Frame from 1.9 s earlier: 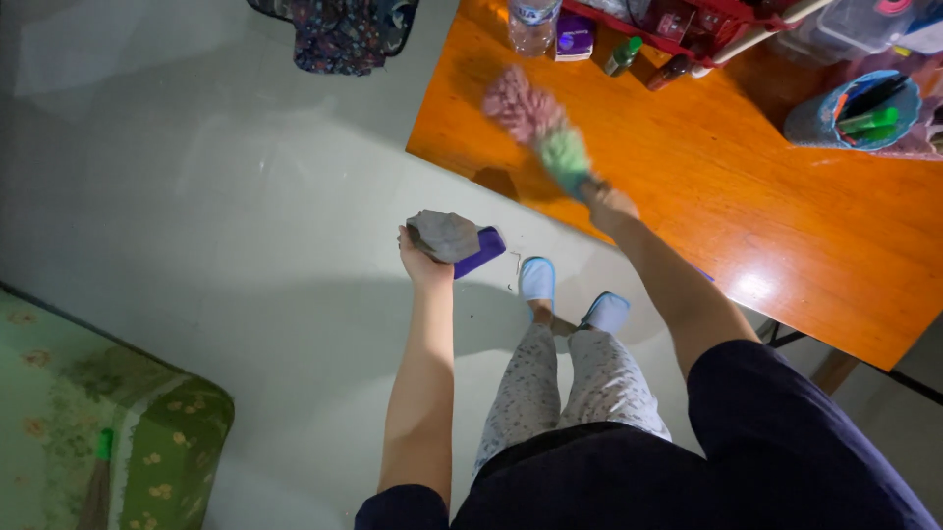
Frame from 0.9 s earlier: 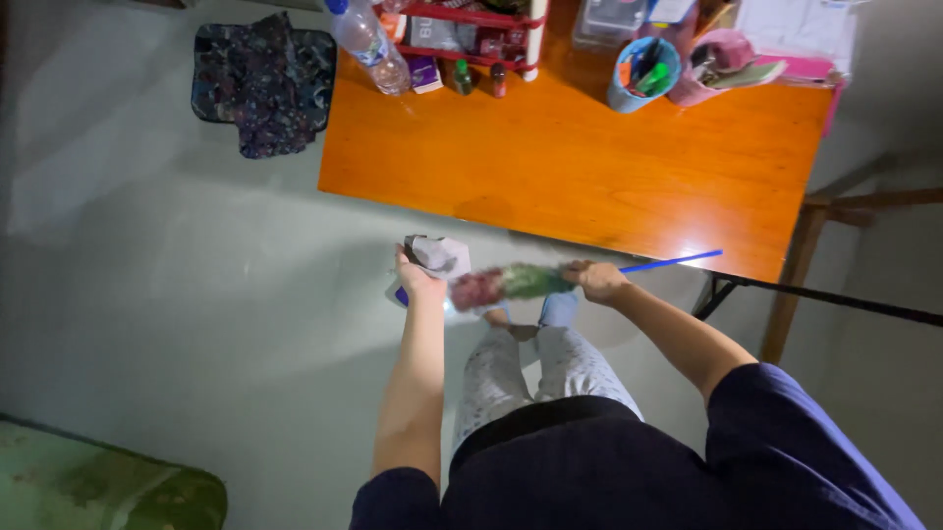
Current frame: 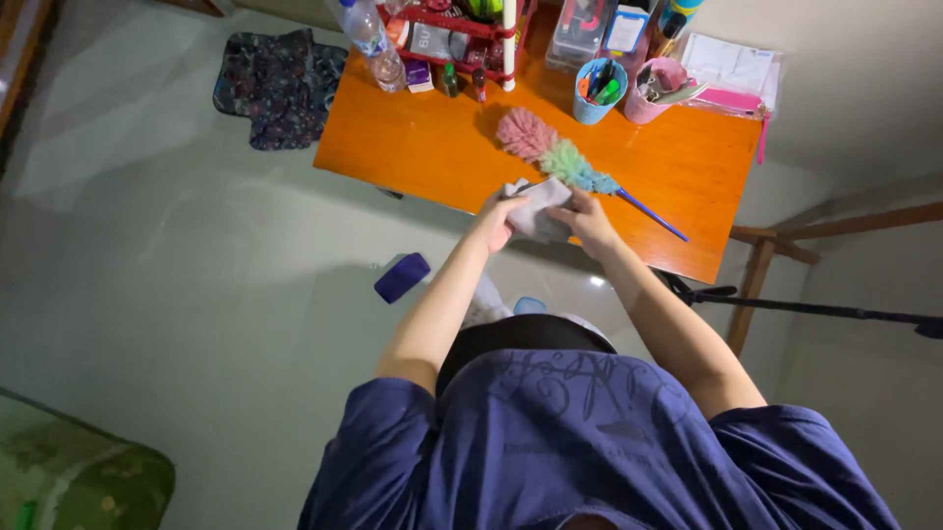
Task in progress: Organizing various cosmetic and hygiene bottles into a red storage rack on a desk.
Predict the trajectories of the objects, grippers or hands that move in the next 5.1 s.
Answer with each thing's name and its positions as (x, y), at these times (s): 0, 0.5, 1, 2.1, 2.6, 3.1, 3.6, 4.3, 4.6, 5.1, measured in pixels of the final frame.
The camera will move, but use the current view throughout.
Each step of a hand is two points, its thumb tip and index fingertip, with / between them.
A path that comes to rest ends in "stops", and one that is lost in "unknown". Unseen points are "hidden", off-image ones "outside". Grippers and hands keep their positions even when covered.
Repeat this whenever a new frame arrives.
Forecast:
gray cleaning cloth: (539, 208) (514, 206) (435, 182) (414, 156) stops
clear water bottle with blue cap: (373, 44) (373, 44) (373, 44) (313, 37) (340, 52) (512, 112) (601, 146) (606, 145) (603, 146) (605, 136)
small bottle with green cap: (451, 79) (451, 79) (451, 79) (440, 106) (490, 145) (603, 205) (632, 188) (615, 186) (615, 186) (628, 178)
small reddish bottle with dark cap: (479, 84) (479, 84) (479, 84) hidden hidden hidden hidden hidden hidden (638, 182)
left hand: (522, 193)/(527, 185) (490, 200)/(484, 190) (328, 106)/(317, 97) (301, 29)/(290, 4) (334, 40)/(327, 18) (513, 99)/(513, 78) (609, 147)/(616, 126) (619, 150)/(626, 127) (616, 149)/(624, 127) (605, 141)/(615, 97)
right hand: (549, 210)/(550, 195) (531, 201)/(536, 186) (425, 174)/(432, 166) (440, 113)/(430, 99) (491, 152)/(493, 137) (612, 214)/(615, 199) (636, 193)/(630, 178) (619, 199)/(618, 179) (619, 201)/(625, 180) (636, 181)/(653, 159)

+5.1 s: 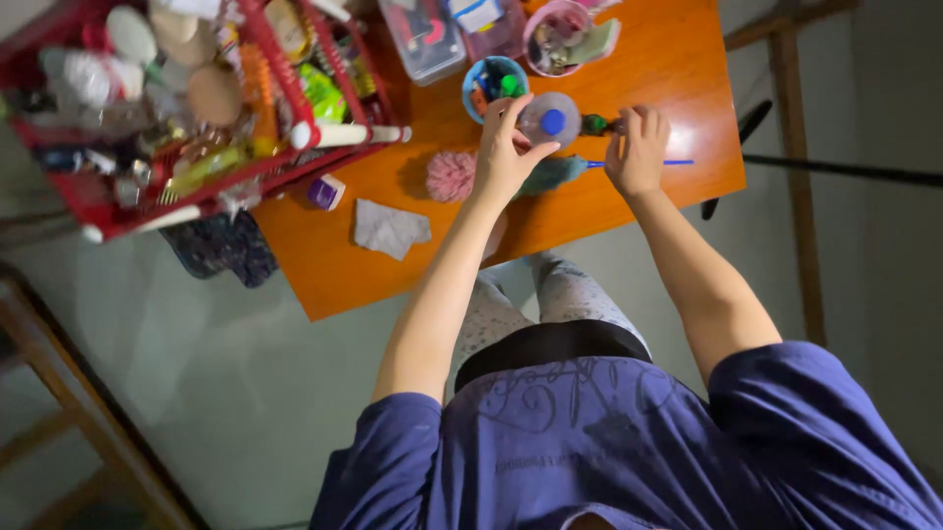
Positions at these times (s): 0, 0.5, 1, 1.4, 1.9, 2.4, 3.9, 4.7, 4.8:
clear water bottle with blue cap: (550, 121) (567, 137) stops
small reddish bottle with dark cap: (617, 127) (504, 177) stops
small purple box: (326, 191) (326, 191) (377, 208) (373, 221) (527, 214) (675, 160) (573, 155) stops
left hand: (553, 146)/(532, 96) (397, 221)/(379, 212) (324, 297)/(311, 292) (323, 306)/(313, 300) (437, 220)/(432, 212) (534, 228)/(529, 217) (188, 203)/(156, 195) (199, 240)/(176, 234) (201, 245)/(175, 243)
right hand: (615, 138)/(619, 108) (478, 225)/(461, 215) (372, 232)/(351, 209) (370, 244)/(349, 224) (514, 239)/(518, 196) (665, 173)/(694, 143) (354, 112)/(354, 92) (365, 139)/(363, 117) (368, 148)/(360, 129)

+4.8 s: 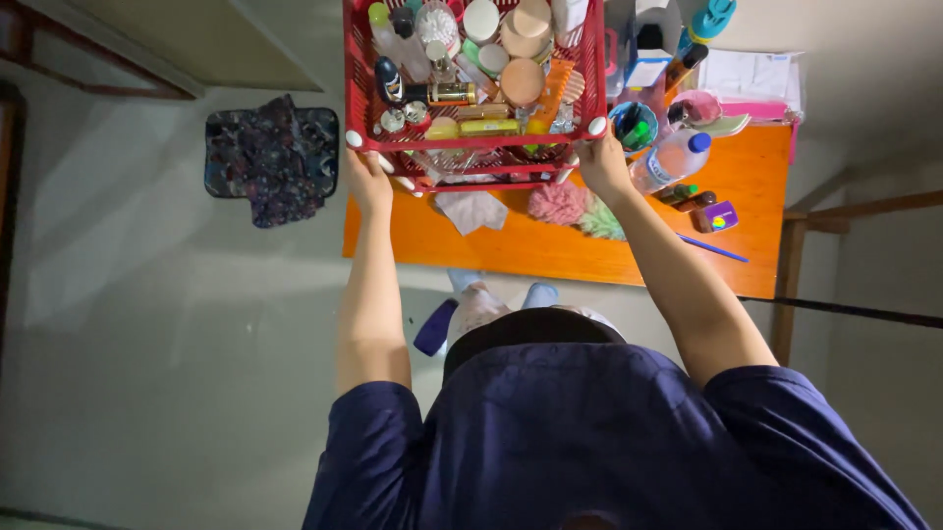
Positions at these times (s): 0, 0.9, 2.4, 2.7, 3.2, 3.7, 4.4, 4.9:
gray cleaning cloth: (471, 211) (471, 211) (471, 211) (512, 215) (536, 250) (639, 274) (482, 118) outside
white plastic bottle: (569, 15) (569, 15) (569, 15) (569, 15) (569, 15) (569, 15) (569, 15) (539, 15)
left hand: (373, 145)/(351, 132) (441, 221)/(434, 221) (493, 237)/(484, 233) (484, 223)/(479, 222) (527, 258)/(522, 257) (578, 256)/(571, 259) (467, 133)/(468, 112) (365, 28)/(377, 36)
right hand: (577, 140)/(583, 122) (576, 217)/(583, 200) (576, 260)/(579, 251) (570, 260)/(571, 250) (567, 251)/(567, 247) (596, 251)/(593, 250) (594, 90)/(611, 70) (527, 10)/outside

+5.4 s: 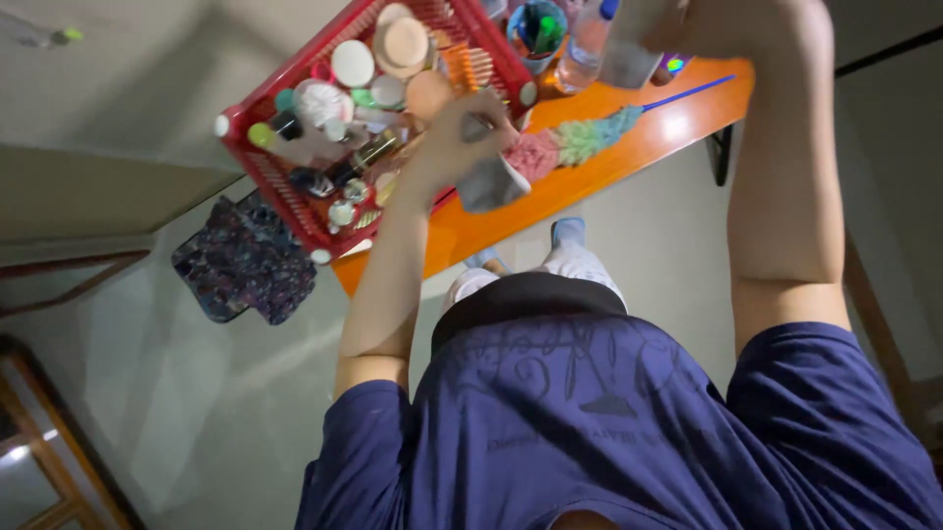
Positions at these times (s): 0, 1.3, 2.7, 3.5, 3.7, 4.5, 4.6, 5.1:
pastel fluffy duster with blue handle: (584, 140) (625, 196) (545, 207) (454, 231) stops
gray cleaning cloth: (492, 174) (557, 189) (519, 254) (491, 268) (486, 266) (224, 175) (220, 163) (274, 123)
white plastic bottle: (631, 52) (673, 95) (631, 99) stops
clear bottle with black cap: (306, 138) (306, 138) (306, 138) (306, 138) (306, 138) (342, 102) (345, 106) (372, 76)
left hand: (510, 136)/(503, 133) (592, 181)/(597, 170) (515, 224)/(510, 212) (526, 246)/(506, 229) (534, 229)/(499, 217) (180, 143)/(185, 137) (173, 128)/(179, 121) (238, 113)/(232, 88)
right hand: (653, 56)/(653, 17) (680, 105)/(673, 77) (630, 181)/(631, 175) (544, 231)/(534, 220) (548, 196)/(540, 195) (364, 140)/(317, 80) (358, 139)/(319, 93) (370, 99)/(366, 79)

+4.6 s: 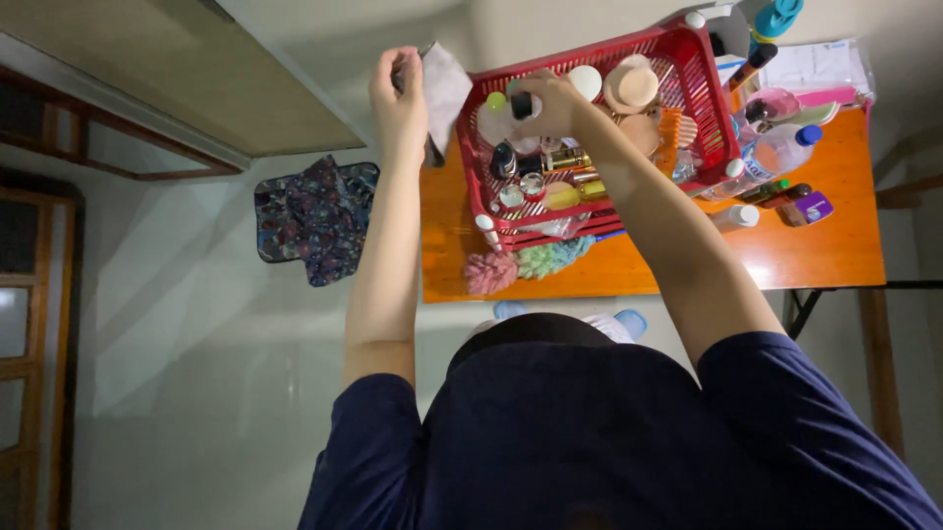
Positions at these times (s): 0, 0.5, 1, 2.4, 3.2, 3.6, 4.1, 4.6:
gray cleaning cloth: (442, 93) (475, 90) (445, 99) stops
clear bottle with black cap: (528, 106) (562, 96) (565, 107) (814, 249) (706, 260) (693, 240) stops
clear bottle with lime cap: (495, 116) (495, 116) (521, 93) (748, 226) (700, 243) (690, 227) stops
cotton swab container: (561, 116) (561, 116) (561, 116) (561, 116) (561, 116) (561, 116) (561, 116) (511, 82)
dark roll-on deodorant: (504, 159) (504, 159) (504, 159) (504, 159) (504, 159) (504, 159) (504, 159) (453, 140)
left hand: (413, 55)/(417, 53) (441, 74)/(450, 54) (520, 109)/(520, 67) (744, 241)/(743, 218) (696, 255)/(691, 236) (705, 268)/(711, 229) (547, 174)/(549, 162) (434, 160)/(428, 134)
right hand: (520, 136)/(511, 88) (546, 111)/(551, 96) (551, 121)/(554, 94) (834, 251)/(862, 241) (723, 256)/(742, 254) (789, 250)/(809, 231) (609, 114)/(608, 91) (504, 69)/(506, 55)

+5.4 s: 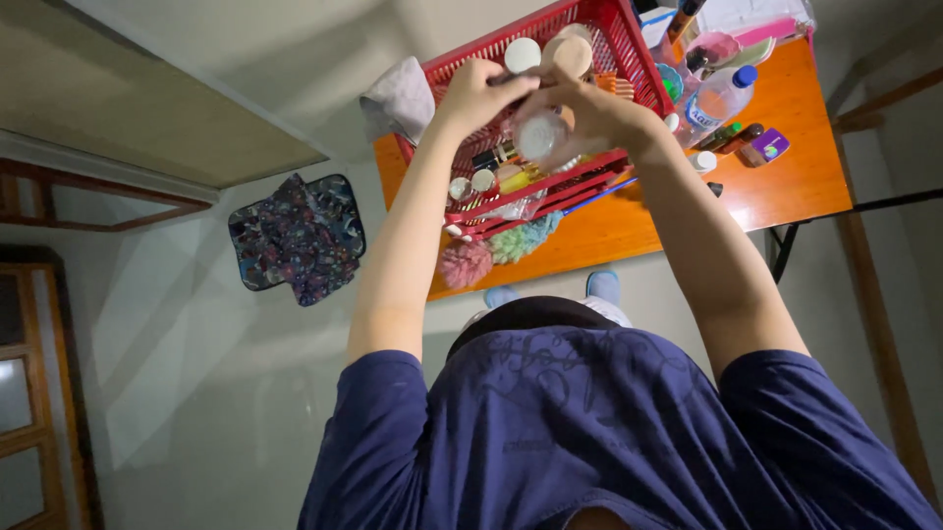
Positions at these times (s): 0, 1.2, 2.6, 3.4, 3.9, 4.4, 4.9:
cotton swab container: (542, 137) (810, 95) (792, 190) (824, 190) stops
dark roll-on deodorant: hidden (779, 71) (772, 186) (761, 210) (782, 204) stops
gold bottle with black cap: hidden (559, 47) hidden (731, 189) (767, 181) (768, 185) (759, 195)
clear bottle with silver cap: hidden (503, 4) (739, 187) (733, 181) (748, 171) (729, 178) (740, 197)
left hand: (528, 86)/(511, 99) (572, 27)/outside (736, 194)/(748, 175) (744, 194)/(741, 174) (781, 183)/(767, 164) (762, 180)/(748, 177) (758, 198)/(763, 185)
right hand: (552, 167)/(521, 125) (831, 93)/(837, 51) (720, 227)/(757, 187) (757, 217)/(767, 199) (796, 213)/(814, 174) (793, 188)/(802, 166) (779, 199)/(782, 172)

